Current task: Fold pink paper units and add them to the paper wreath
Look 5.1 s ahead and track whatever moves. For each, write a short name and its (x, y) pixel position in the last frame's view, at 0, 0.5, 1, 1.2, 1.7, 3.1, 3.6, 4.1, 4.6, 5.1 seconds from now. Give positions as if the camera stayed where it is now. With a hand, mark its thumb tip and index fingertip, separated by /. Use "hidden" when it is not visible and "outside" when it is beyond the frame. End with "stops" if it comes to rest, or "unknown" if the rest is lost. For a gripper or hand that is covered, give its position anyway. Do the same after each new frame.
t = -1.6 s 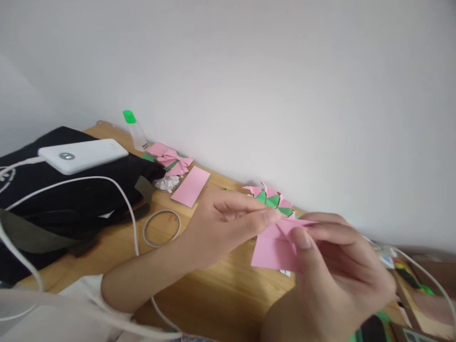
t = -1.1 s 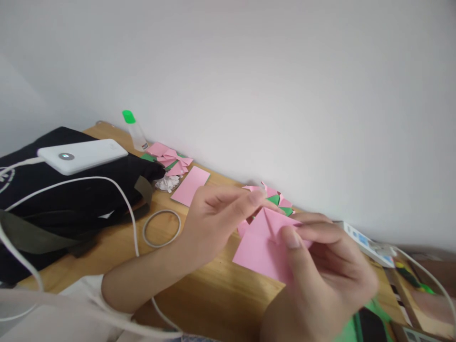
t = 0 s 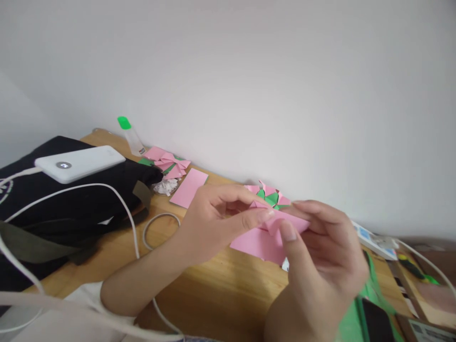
folded pink paper unit: (266, 235) (266, 236) (266, 236) (267, 236) (264, 237) (270, 235) (268, 236) (267, 237) (267, 243) (257, 196)
left hand: (274, 212)/(275, 215) (271, 209)/(272, 221) (268, 209)/(271, 223) (268, 208)/(270, 225) (265, 209)/(280, 236) (254, 230)/(233, 236) (257, 230)/(227, 230) (258, 231)/(227, 228) (255, 235)/(227, 233) (254, 196)/(233, 212)
right hand: (277, 223)/(296, 207) (276, 221)/(277, 216) (278, 221)/(278, 217) (279, 221)/(279, 216) (277, 223)/(278, 225) (281, 222)/(282, 231) (274, 225)/(276, 230) (281, 218)/(282, 225) (272, 235)/(276, 242) (289, 210)/(283, 199)

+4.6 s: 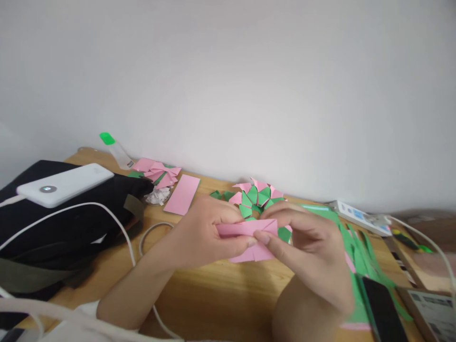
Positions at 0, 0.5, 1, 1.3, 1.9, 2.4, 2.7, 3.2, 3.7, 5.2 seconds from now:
folded pink paper unit: (253, 237) (240, 194) (250, 210) (257, 191) (273, 197) (265, 190) (263, 189) (262, 189) (262, 189) (276, 199)
left hand: (243, 232)/(213, 233) (237, 194)/(219, 212) (241, 188)/(236, 179) (233, 189)/(238, 183) (248, 219)/(254, 208) (242, 205)/(247, 208) (244, 203)/(244, 208) (244, 203)/(234, 201) (243, 202)/(236, 200) (242, 199)/(253, 181)
right hand: (257, 229)/(259, 236) (270, 203)/(263, 193) (276, 206)/(289, 172) (264, 226)/(259, 200) (280, 228)/(282, 220) (270, 216)/(273, 215) (266, 212)/(273, 215) (265, 212)/(277, 226) (266, 213)/(271, 219) (273, 204)/(286, 188)

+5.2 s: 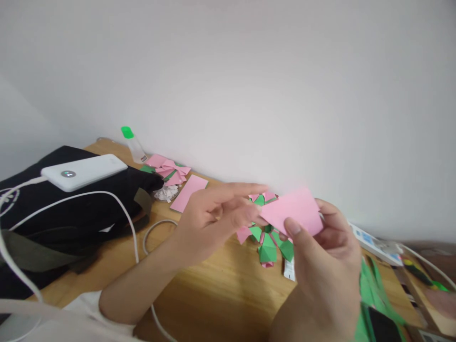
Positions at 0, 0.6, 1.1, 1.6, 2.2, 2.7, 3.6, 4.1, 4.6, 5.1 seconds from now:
folded pink paper unit: (294, 212) (293, 212) (277, 205) (274, 197) (273, 195) (265, 190) (289, 201) (262, 232) (262, 192) (274, 233)
left hand: (258, 207)/(273, 191) (249, 201)/(265, 184) (256, 208)/(262, 185) (253, 201)/(255, 182) (253, 197)/(251, 181) (259, 207)/(243, 164) (248, 214)/(255, 166) (256, 225)/(255, 223) (260, 198)/(250, 190) (266, 252)/(283, 216)
right hand: (289, 216)/(303, 202) (286, 217)/(302, 201) (268, 225)/(281, 197) (270, 213)/(268, 219) (270, 212)/(269, 224) (273, 209)/(263, 228) (298, 222)/(289, 240) (276, 216)/(271, 225) (290, 220)/(302, 190) (285, 233)/(284, 221)

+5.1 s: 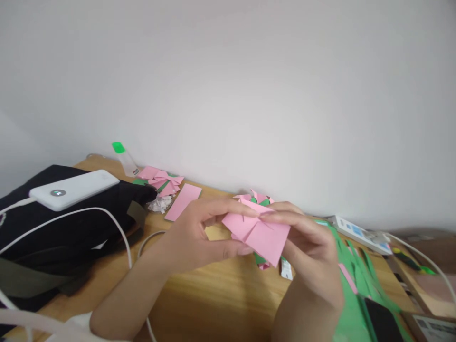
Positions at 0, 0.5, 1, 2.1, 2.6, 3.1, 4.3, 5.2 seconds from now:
folded pink paper unit: (258, 231) (258, 215) (260, 209) (262, 210) (263, 207) (266, 208) (270, 206) (262, 204)
left hand: (251, 250)/(263, 215) (249, 232)/(261, 207) (247, 220)/(258, 211) (251, 225)/(261, 213) (244, 217)/(256, 211) (246, 219)/(257, 212) (241, 212)/(245, 205) (251, 214)/(247, 186)
right hand: (269, 231)/(265, 219) (263, 238)/(260, 214) (270, 217)/(270, 221) (275, 210)/(284, 202) (264, 219)/(275, 212) (275, 215)/(286, 214) (276, 214)/(287, 214) (265, 213)/(274, 212)

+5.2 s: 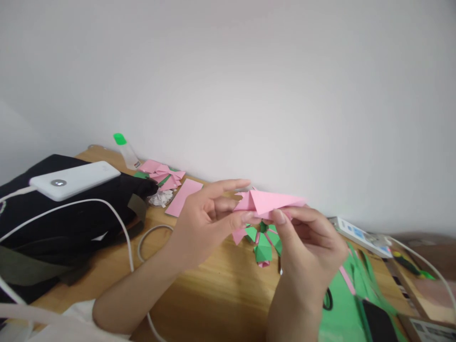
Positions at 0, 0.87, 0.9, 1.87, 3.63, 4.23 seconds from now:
folded pink paper unit: (268, 203) (263, 206) (263, 206) (264, 204) (274, 207) (278, 203)
left hand: (256, 212)/(252, 183) (249, 214)/(265, 212) (250, 214)/(264, 211) (247, 210)/(256, 213) (238, 211)/(238, 155) (239, 213)/(257, 182)
right hand: (270, 212)/(280, 212) (270, 208)/(278, 200) (270, 208)/(278, 200) (267, 212)/(288, 188) (284, 219)/(287, 227) (287, 213)/(289, 226)

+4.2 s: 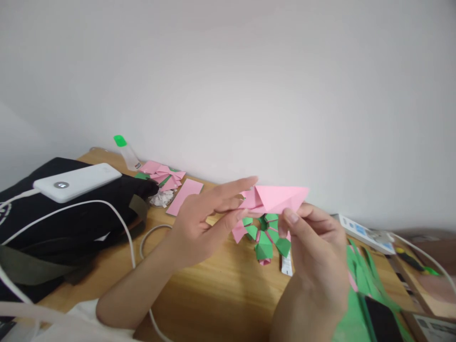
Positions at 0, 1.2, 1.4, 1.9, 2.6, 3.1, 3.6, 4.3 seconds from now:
folded pink paper unit: (276, 199) (290, 209) (288, 204) (283, 196) (276, 200) (257, 183) (266, 216) (262, 215)
left hand: (238, 210)/(255, 179) (254, 211)/(252, 175) (256, 209)/(250, 173) (254, 205)/(249, 169) (257, 210)/(253, 175) (243, 197)/(239, 170) (257, 217)/(264, 197) (253, 216)/(264, 213)
right hand: (285, 209)/(288, 222) (259, 214)/(261, 207) (264, 209)/(264, 207) (270, 203)/(260, 209) (263, 209)/(262, 210) (341, 205)/(338, 212) (290, 208)/(280, 207) (267, 218)/(265, 209)

